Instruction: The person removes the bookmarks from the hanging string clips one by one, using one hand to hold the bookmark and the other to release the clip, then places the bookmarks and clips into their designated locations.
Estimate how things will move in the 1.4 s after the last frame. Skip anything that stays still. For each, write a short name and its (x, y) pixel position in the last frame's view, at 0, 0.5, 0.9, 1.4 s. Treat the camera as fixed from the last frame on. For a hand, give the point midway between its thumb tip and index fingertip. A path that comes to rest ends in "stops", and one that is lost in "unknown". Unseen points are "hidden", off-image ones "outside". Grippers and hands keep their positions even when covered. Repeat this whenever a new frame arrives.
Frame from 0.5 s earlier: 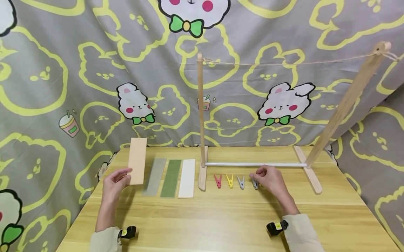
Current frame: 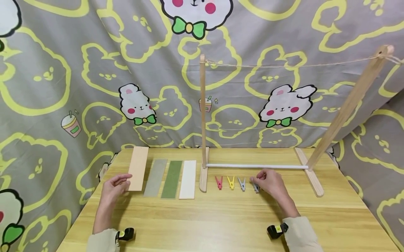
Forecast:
peach bookmark: (138, 169) (139, 174) (139, 176) (138, 178)
left hand: (129, 180) (130, 186) stops

